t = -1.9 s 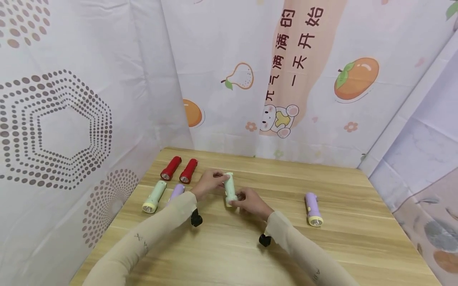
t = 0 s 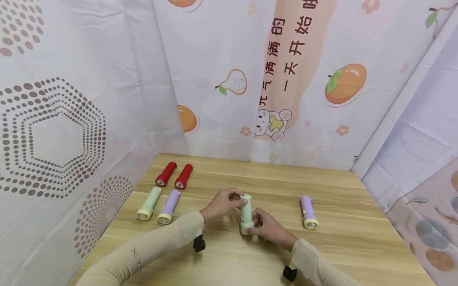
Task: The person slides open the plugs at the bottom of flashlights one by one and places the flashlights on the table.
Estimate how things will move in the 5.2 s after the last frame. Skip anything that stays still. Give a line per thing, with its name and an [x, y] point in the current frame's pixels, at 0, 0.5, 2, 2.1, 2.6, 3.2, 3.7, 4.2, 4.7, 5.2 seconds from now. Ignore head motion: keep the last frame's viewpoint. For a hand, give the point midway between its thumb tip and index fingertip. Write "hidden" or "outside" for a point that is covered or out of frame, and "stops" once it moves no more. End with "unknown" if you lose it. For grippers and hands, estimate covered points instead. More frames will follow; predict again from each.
light green flashlight: [246, 214] [248, 217] [250, 226] stops
left hand: [245, 202] [247, 206] [250, 218] stops

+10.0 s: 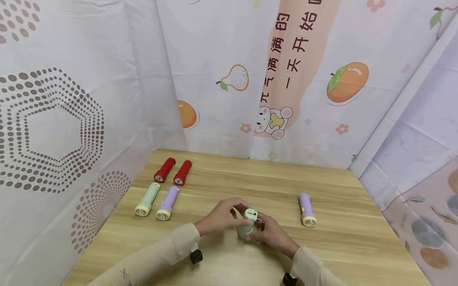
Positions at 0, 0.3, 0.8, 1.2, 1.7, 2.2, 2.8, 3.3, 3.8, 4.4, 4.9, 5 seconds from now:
light green flashlight: [248, 223] [247, 223] [246, 222] [246, 218] [251, 217] [259, 214] [269, 212] [276, 212] [281, 210] [283, 209] stops
left hand: [251, 219] [251, 218] [249, 209] [247, 205] [250, 202] [259, 199] [268, 197] [275, 198] [279, 196] stops
right hand: [243, 227] [243, 229] [244, 237] [246, 236] [250, 235] [259, 233] [270, 231] [277, 229] [283, 226] [285, 222] [287, 220] [288, 219]

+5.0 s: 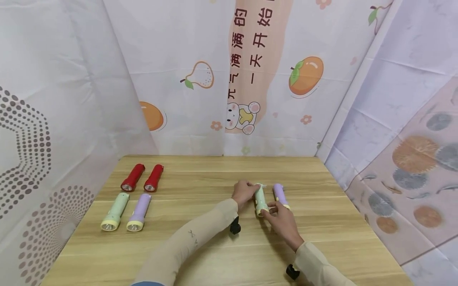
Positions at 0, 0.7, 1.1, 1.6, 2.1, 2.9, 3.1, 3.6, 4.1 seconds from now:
left hand: [257, 188] [260, 190] [259, 192] [257, 191] [246, 198] [227, 222] [224, 225] [215, 219] [192, 204]
right hand: [264, 211] [265, 209] [266, 207] [266, 207] [261, 205] [237, 224] [234, 226] [229, 224] [214, 223]

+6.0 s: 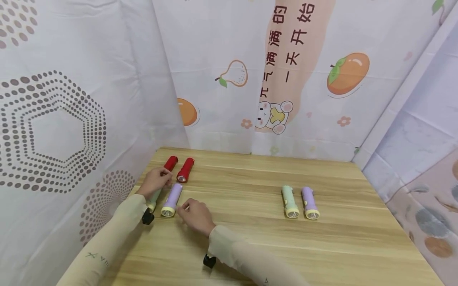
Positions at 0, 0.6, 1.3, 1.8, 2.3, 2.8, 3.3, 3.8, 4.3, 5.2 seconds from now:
purple flashlight: [172, 199] [172, 199] [173, 199] [173, 199] [173, 198] [176, 196] [189, 195] [204, 194] [220, 199] [239, 206]
left hand: [168, 175] [169, 177] [171, 180] [174, 183] [173, 183] [175, 182] [187, 180] [202, 178] [217, 183] [236, 192]
right hand: [175, 212] [168, 210] [166, 213] [166, 214] [167, 214] [172, 213] [185, 211] [201, 209] [218, 214] [238, 221]

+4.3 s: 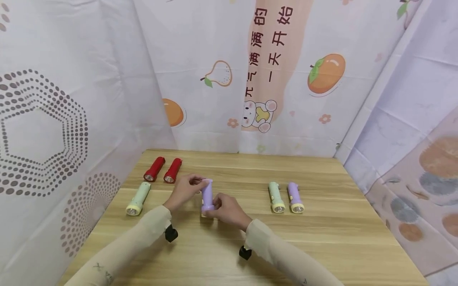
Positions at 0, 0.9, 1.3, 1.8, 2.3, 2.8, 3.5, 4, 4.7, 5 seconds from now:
purple flashlight: [207, 197] [226, 203] [227, 204] [230, 206] [229, 210] [230, 212] stops
left hand: [205, 182] [223, 189] [225, 191] [229, 193] [228, 200] [229, 207] [230, 210] [229, 204] stops
right hand: [205, 212] [225, 218] stops

